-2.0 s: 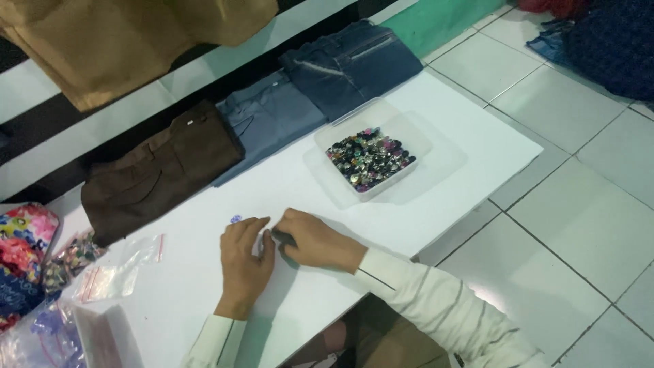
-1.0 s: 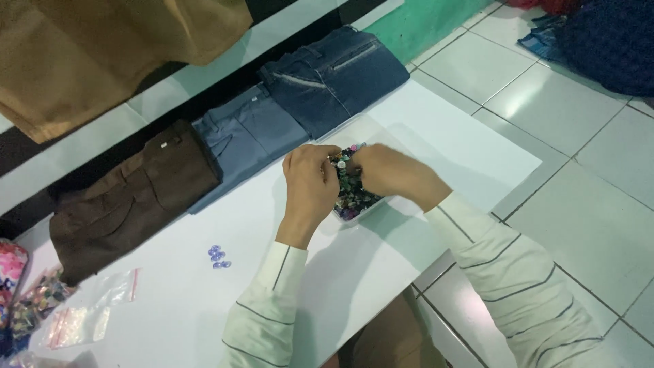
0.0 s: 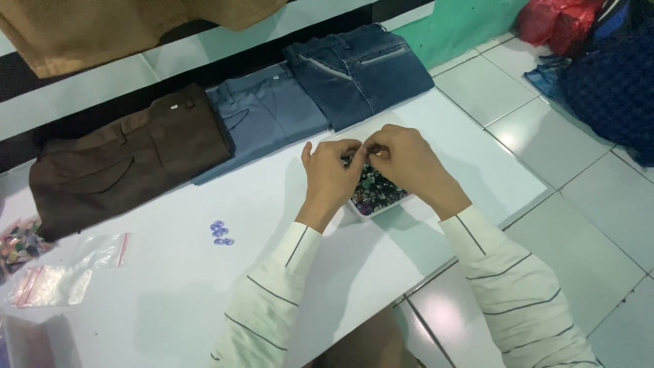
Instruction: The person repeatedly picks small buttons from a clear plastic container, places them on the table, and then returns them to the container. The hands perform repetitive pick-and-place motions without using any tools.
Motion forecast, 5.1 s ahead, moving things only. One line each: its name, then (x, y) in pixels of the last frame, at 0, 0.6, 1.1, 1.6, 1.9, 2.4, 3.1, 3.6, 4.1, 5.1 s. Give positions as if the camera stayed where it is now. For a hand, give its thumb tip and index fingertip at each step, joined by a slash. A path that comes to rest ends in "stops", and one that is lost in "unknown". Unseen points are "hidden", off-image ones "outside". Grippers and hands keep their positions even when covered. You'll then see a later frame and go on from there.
small clear zip bag: (103, 250) (103, 250) (103, 250) (103, 250) (103, 250) (103, 250) (103, 250) (103, 250) (103, 250) (126, 237)
left hand: (364, 148)/(365, 146) (356, 159)/(355, 148) (356, 158)/(357, 148) (359, 149)/(362, 144) (346, 160)/(349, 149) (234, 247)/(233, 238) (207, 266)/(205, 256) (193, 264)/(198, 250) (197, 262)/(200, 246) (135, 241)/(133, 240)
right hand: (374, 156)/(368, 146) (388, 151)/(384, 151) (369, 144)/(364, 140) (366, 149)/(359, 140) (351, 155)/(347, 147) (250, 234)/(243, 226) (214, 263)/(210, 259) (220, 246)/(213, 245) (226, 243)/(213, 238) (226, 236)/(220, 232)

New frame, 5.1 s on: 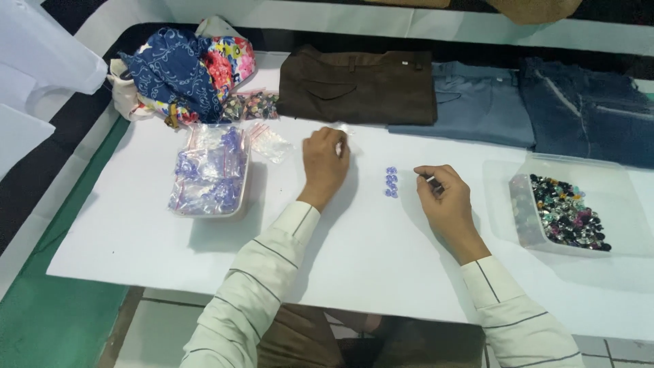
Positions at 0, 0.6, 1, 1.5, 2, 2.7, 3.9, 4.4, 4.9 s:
small clear zip bag: (335, 138) (380, 123) (382, 132) (379, 133) (378, 140) (389, 151) (380, 134) (389, 155) (385, 156)
left hand: (342, 144)/(344, 143) (396, 143)/(396, 141) (395, 146)/(397, 144) (392, 148)/(393, 145) (386, 154)/(386, 150) (389, 151)/(390, 151) (388, 151)/(389, 152) (395, 167)/(401, 134) (398, 167)/(398, 137)
right hand: (422, 179)/(416, 174) (394, 133)/(388, 129) (394, 137)/(388, 134) (395, 141)/(394, 137) (392, 145)/(387, 144) (395, 148)/(392, 147) (394, 156)/(389, 151) (401, 151)/(396, 143) (398, 146)/(397, 139)

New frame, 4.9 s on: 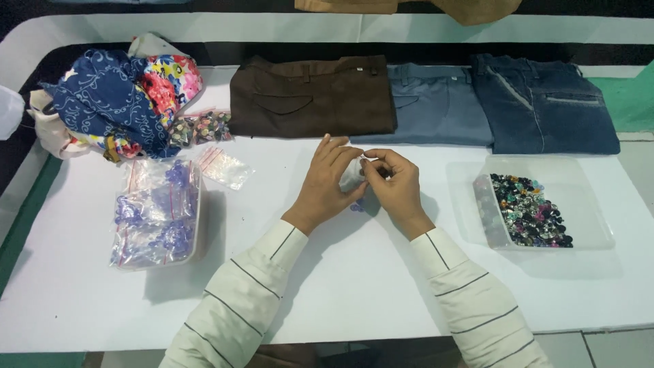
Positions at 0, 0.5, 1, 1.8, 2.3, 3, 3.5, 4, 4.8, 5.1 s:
small clear zip bag: (353, 172) (332, 165) (334, 167) (331, 166) (337, 169) (350, 175) (334, 165) (341, 168) (325, 158) (326, 159)
bunch of purple buttons: (358, 205) (358, 205) (358, 205) (358, 205) (353, 195) (357, 206) (359, 208) (336, 177) (321, 172) (322, 172)
left hand: (367, 183)/(364, 153) (347, 171)/(338, 135) (350, 173)/(343, 143) (348, 166)/(331, 134) (356, 173)/(341, 139) (367, 183)/(357, 146) (352, 167)/(334, 133) (358, 173)/(343, 136) (343, 160)/(322, 127) (343, 160)/(323, 128)
right hand: (365, 164)/(363, 156) (366, 183)/(348, 174) (361, 178)/(354, 169) (360, 176)/(357, 169) (357, 200)/(353, 192) (364, 168)/(364, 157) (360, 219)/(357, 197) (372, 173)/(371, 163) (351, 209)/(346, 200) (343, 206)/(337, 201)

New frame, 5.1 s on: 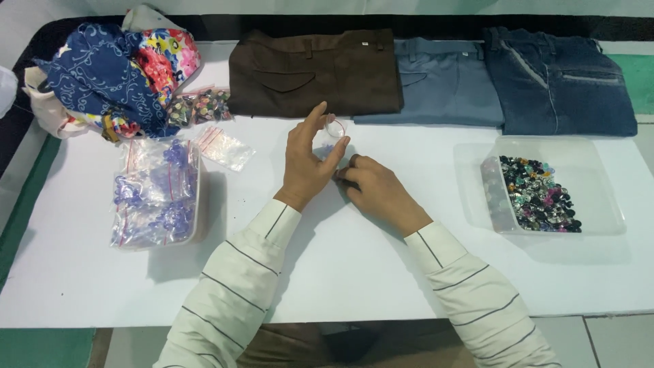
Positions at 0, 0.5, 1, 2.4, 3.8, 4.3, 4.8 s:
small clear zip bag: (329, 138) (346, 149) (353, 158) (360, 157) (189, 218) (155, 211) (162, 204)
bunch of purple buttons: (325, 151) (342, 159) (350, 168) hidden (169, 260) hidden hidden
left hand: (347, 139)/(326, 105) (365, 154)/(349, 115) (374, 168)/(363, 122) (352, 157)/(347, 153) (134, 229)/(128, 228) (116, 229)/(95, 215) (169, 242)/(157, 232)
right hand: (347, 187)/(340, 182) (374, 138)/(368, 131) (367, 151)/(364, 155) (360, 175)/(366, 146) (175, 237)/(172, 215) (146, 216)/(145, 200) (224, 205)/(229, 191)

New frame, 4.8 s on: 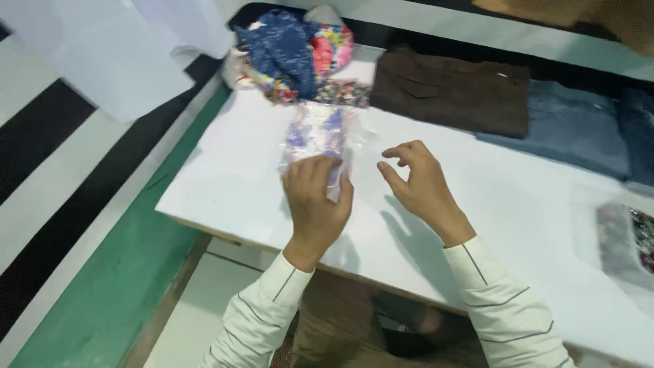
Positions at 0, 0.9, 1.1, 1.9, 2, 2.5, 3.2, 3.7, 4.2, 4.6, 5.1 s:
left hand: (344, 175)/(341, 164) (513, 251)/(519, 241) (511, 250)/(518, 240) (604, 256)/(621, 257) (627, 247)/(644, 247) (610, 226)/(633, 227) (645, 227)/outside outside outside outside outside
right hand: (382, 163)/(384, 155) (534, 261)/(531, 244) (543, 260)/(534, 253) outside outside/(653, 255) outside outside outside outside outside outside

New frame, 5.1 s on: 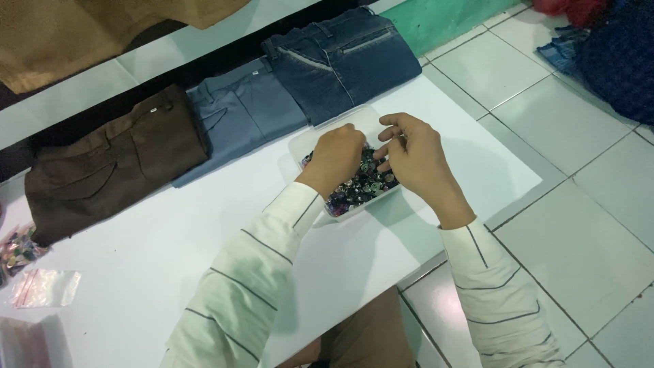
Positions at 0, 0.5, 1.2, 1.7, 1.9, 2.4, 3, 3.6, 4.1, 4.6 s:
left hand: (352, 147)/(354, 149) (359, 147)/(359, 151) (324, 169)/(321, 169) (311, 165)/(310, 157) (315, 165)/(317, 156) (315, 167)/(324, 157) (311, 161)/(319, 150) (313, 166)/(320, 159) (317, 166)/(323, 153) (270, 171)/(276, 161)
right hand: (398, 143)/(382, 125) (395, 145)/(381, 128) (361, 157)/(352, 149) (356, 166)/(353, 157) (326, 201)/(329, 191) (354, 150)/(346, 142) (328, 178)/(324, 177) (354, 155)/(350, 155) (338, 161)/(330, 153) (282, 174)/(273, 165)

